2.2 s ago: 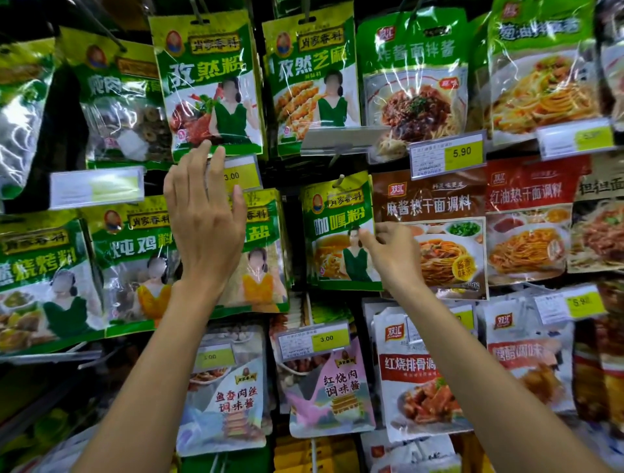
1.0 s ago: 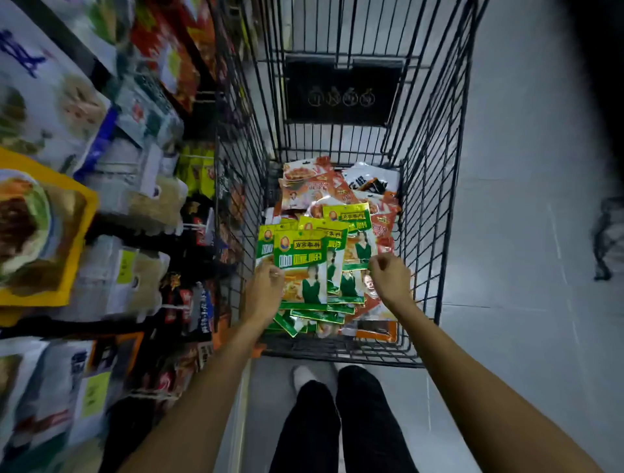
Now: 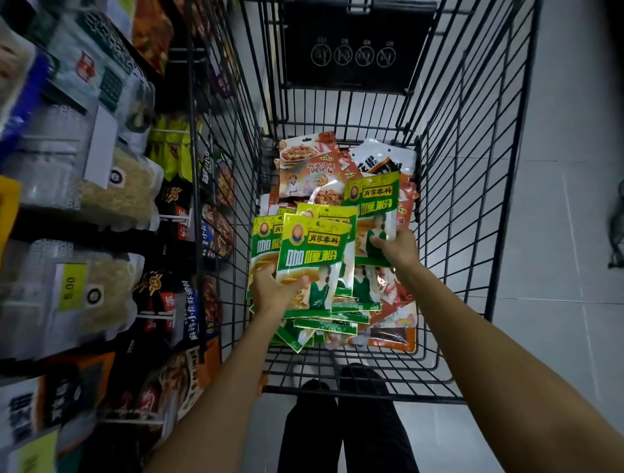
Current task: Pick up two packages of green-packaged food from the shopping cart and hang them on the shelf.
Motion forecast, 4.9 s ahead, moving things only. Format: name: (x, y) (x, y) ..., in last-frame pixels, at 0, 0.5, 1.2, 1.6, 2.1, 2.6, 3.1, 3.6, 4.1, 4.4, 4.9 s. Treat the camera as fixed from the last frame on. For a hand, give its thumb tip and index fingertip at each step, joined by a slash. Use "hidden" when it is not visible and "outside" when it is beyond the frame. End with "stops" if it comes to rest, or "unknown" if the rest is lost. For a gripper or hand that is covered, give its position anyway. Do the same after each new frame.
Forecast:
green curry powder packet: (372, 219) (374, 108) hidden hidden hidden hidden hidden hidden hidden hidden hidden
green curry powder packet: (310, 265) (194, 151) hidden hidden hidden hidden hidden hidden hidden hidden hidden
left hand: (305, 277)/(291, 267) (206, 172)/(182, 155) unknown
right hand: (371, 239)/(383, 238) (379, 139)/(382, 140) unknown

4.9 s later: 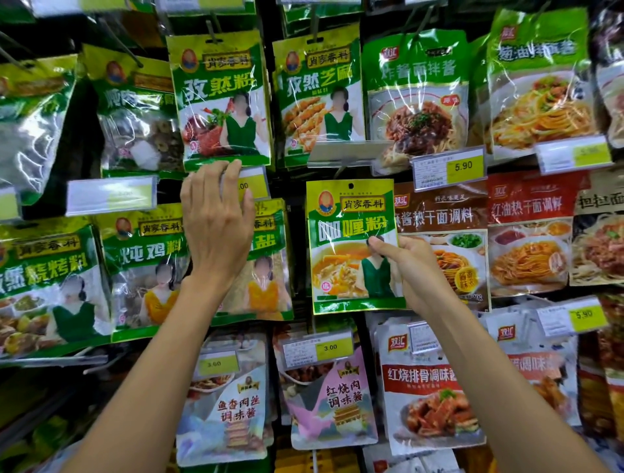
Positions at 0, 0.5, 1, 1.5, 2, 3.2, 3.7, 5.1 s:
green curry powder packet: (354, 246) (353, 248) (350, 244) (342, 240) stops
left hand: (242, 186)/(228, 162) (242, 186)/(228, 163) (241, 186)/(228, 164) (241, 186)/(229, 162) (316, 254)/(316, 236) outside outside outside
right hand: (369, 238)/(365, 252) (365, 240)/(365, 255) (361, 235)/(364, 247) (354, 235)/(362, 247) (427, 278)/(422, 274) outside outside outside

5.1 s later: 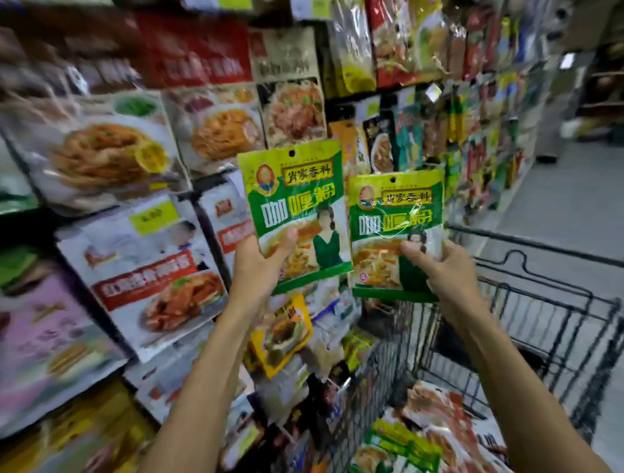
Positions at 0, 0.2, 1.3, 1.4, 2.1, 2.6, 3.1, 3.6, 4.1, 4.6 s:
green curry powder packet: (396, 235) (317, 184) outside outside outside hidden hidden hidden hidden hidden
green curry powder packet: (296, 215) (159, 161) hidden hidden hidden outside outside outside outside outside
left hand: (294, 225)/(287, 242) (165, 180)/(169, 176) unknown
right hand: (397, 241)/(411, 260) (325, 189)/(366, 210) outside outside outside outside outside outside (47, 122)/(55, 126) (381, 361)/(371, 375)

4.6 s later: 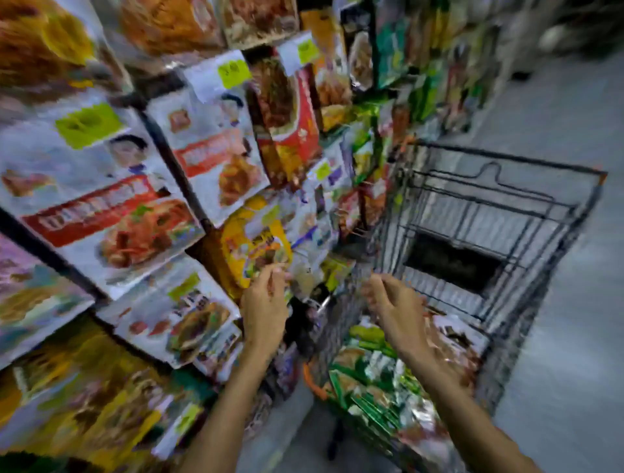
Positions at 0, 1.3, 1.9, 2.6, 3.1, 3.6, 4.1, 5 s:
green curry powder packet: hidden (405, 377) (412, 375) (422, 368) (412, 230) (191, 12) outside outside
green curry powder packet: hidden (371, 358) (375, 362) (376, 346) (337, 215) outside hidden hidden
left hand: (277, 267)/(290, 269) (364, 369)/(364, 363) (375, 372)/(352, 349) (378, 353)/(365, 346) (335, 220)/(319, 238) outside unknown
right hand: (372, 277)/(362, 290) (409, 402)/(409, 407) (408, 392)/(420, 401) (422, 379)/(423, 380) (413, 247)/(420, 253) (210, 61)/(227, 101) outside outside

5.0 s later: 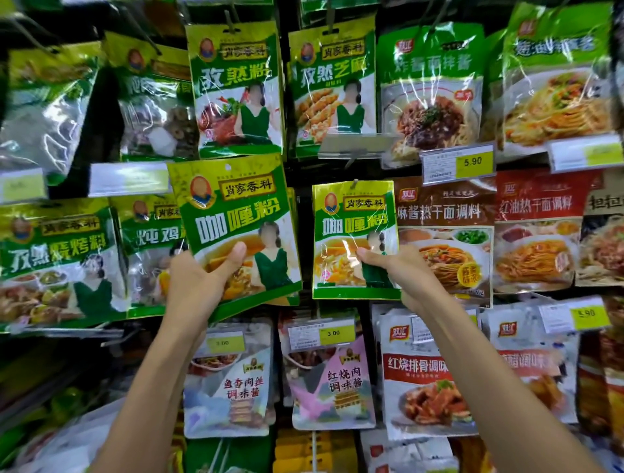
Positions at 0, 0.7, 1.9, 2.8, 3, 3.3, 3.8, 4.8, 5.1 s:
green curry powder packet: (236, 234) (295, 238) (357, 241) (352, 238) stops
left hand: (246, 241)/(247, 238) (304, 244)/(307, 240) (256, 170)/(243, 149) (308, 224)/(307, 207) (414, 340)/(415, 338) outside outside outside outside
right hand: (355, 246)/(368, 256) (388, 247)/(394, 236) (367, 229)/(367, 243) (437, 259)/(431, 259) (526, 350)/(508, 355) outside outside outside outside

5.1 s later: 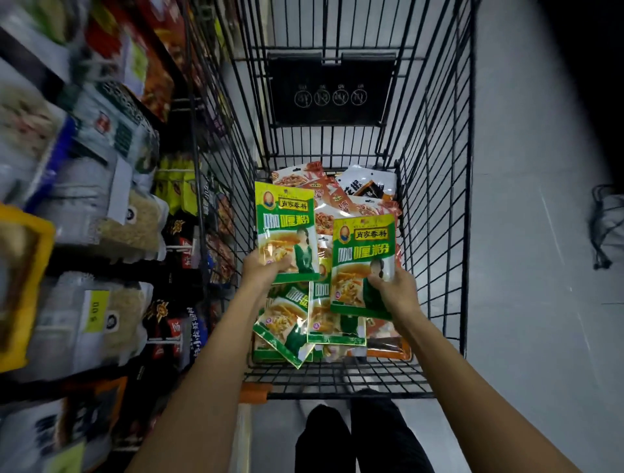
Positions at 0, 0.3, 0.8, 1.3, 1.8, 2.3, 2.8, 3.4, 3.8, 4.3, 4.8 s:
green curry powder packet: (363, 266) (359, 185) hidden hidden hidden hidden hidden hidden hidden hidden hidden
green curry powder packet: (287, 232) (218, 176) hidden hidden hidden hidden hidden hidden hidden hidden hidden
left hand: (292, 260)/(278, 251) (232, 208)/(216, 201) unknown
right hand: (371, 273)/(373, 270) (372, 198)/(374, 196) unknown

